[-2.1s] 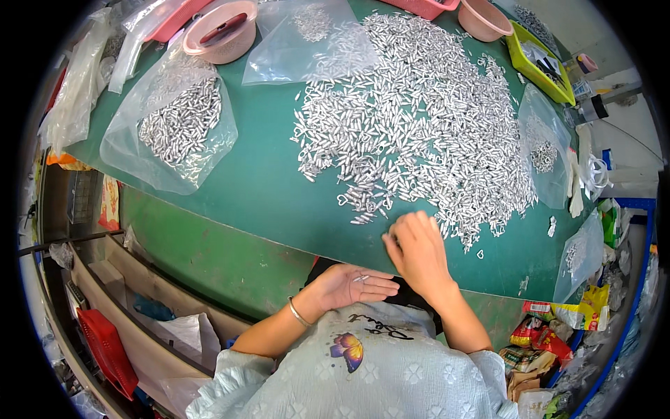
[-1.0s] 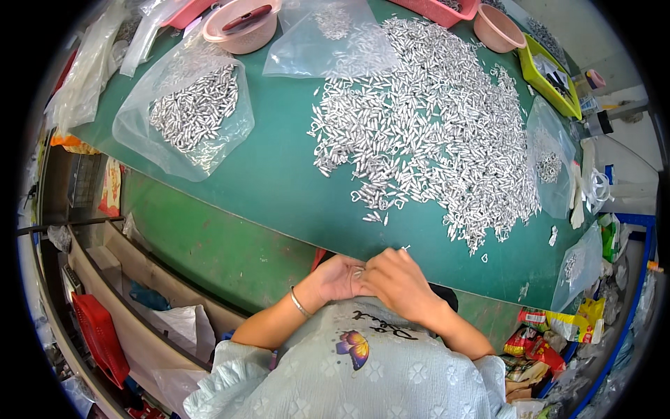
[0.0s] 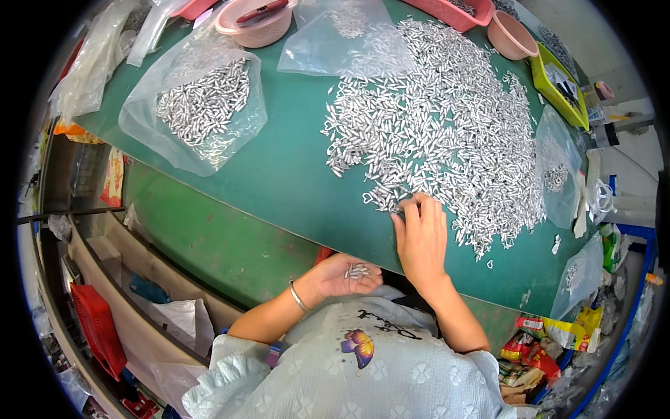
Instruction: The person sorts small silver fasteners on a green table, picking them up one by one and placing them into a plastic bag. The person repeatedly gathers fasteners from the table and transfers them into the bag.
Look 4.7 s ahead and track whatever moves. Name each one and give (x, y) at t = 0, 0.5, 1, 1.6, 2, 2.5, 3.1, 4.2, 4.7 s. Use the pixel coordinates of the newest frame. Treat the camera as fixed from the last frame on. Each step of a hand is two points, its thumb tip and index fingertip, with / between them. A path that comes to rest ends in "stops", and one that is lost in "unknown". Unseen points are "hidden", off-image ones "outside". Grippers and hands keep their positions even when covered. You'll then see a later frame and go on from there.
left hand: (366, 254)/(377, 268) (373, 260)/(371, 272) (376, 255)/(395, 269) (369, 255)/(373, 260) (356, 240)/(387, 255) (360, 242)/(386, 260) (356, 257)/(378, 259) (354, 241)/(384, 255) (363, 247)/(391, 261)
right hand: (397, 218)/(402, 206) (407, 213)/(408, 205) (390, 232)/(392, 218) (411, 213)/(412, 204) (393, 248)/(393, 241) (372, 232)/(373, 221) (371, 273)/(363, 257) (370, 281)/(368, 265) (379, 253)/(375, 240)

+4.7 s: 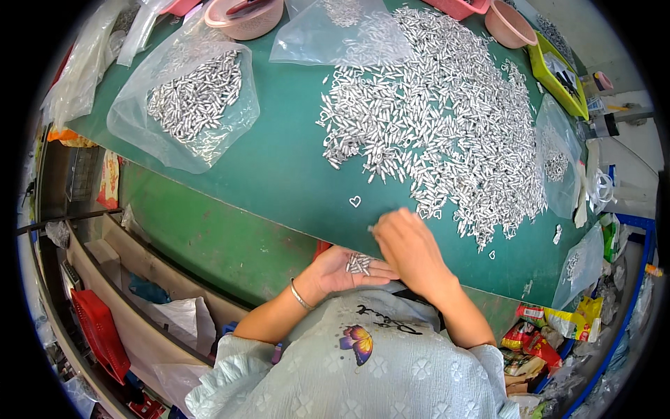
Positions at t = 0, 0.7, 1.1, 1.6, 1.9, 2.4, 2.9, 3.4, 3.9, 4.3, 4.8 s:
handful of silver fasteners: (359, 265) (363, 267) (364, 268) (368, 273) (369, 272) (372, 276) (378, 279) (378, 279) (375, 278) (368, 278) (366, 275)
left hand: (362, 240)/(392, 254) (363, 243)/(389, 251) (377, 254)/(386, 256) (382, 260)/(396, 265) (376, 257)/(390, 261) (388, 265)/(400, 275) (393, 265)/(404, 272) (391, 261)/(396, 274) (390, 261)/(383, 278) (383, 261)/(392, 271) (379, 261)/(389, 267)
right hand: (379, 246)/(375, 233) (378, 272)/(375, 257) (426, 215)/(429, 208) (414, 211)/(421, 203) (410, 239)/(413, 227) (441, 214)/(444, 205) (438, 209)/(441, 206) (411, 251)/(414, 242) (428, 218)/(432, 209) (431, 205)/(437, 191) (437, 204)/(441, 201)

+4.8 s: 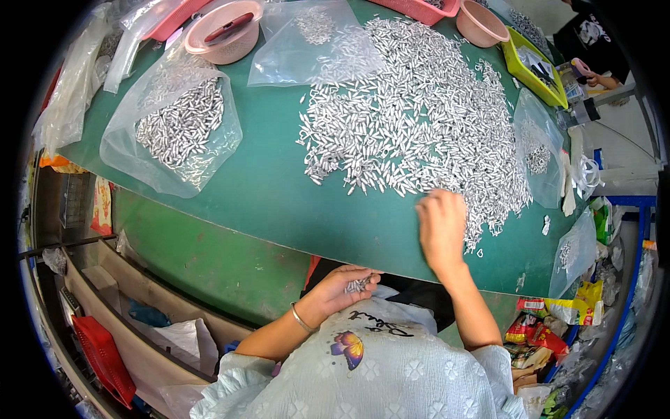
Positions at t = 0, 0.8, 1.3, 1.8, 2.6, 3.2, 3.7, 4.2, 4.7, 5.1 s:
handful of silver fasteners: (358, 284) (361, 285) (364, 279) (354, 272) (347, 273) (352, 275) (353, 274) (353, 274) (348, 266) (357, 266)
left hand: (369, 270)/(379, 274) (369, 269)/(383, 277) (368, 254)/(391, 266) (343, 242)/(370, 247) (343, 238)/(378, 256) (357, 253)/(377, 267) (349, 242)/(381, 257) (348, 241)/(383, 257) (348, 239)/(371, 253) (362, 247)/(376, 254)
right hand: (420, 209)/(424, 205) (423, 231)/(428, 211) (384, 265)/(384, 235) (355, 275)/(351, 241) (366, 237)/(361, 225) (367, 207)/(372, 195) (385, 205)/(389, 191) (352, 202)/(355, 185) (362, 253)/(355, 241) (376, 283)/(366, 284)

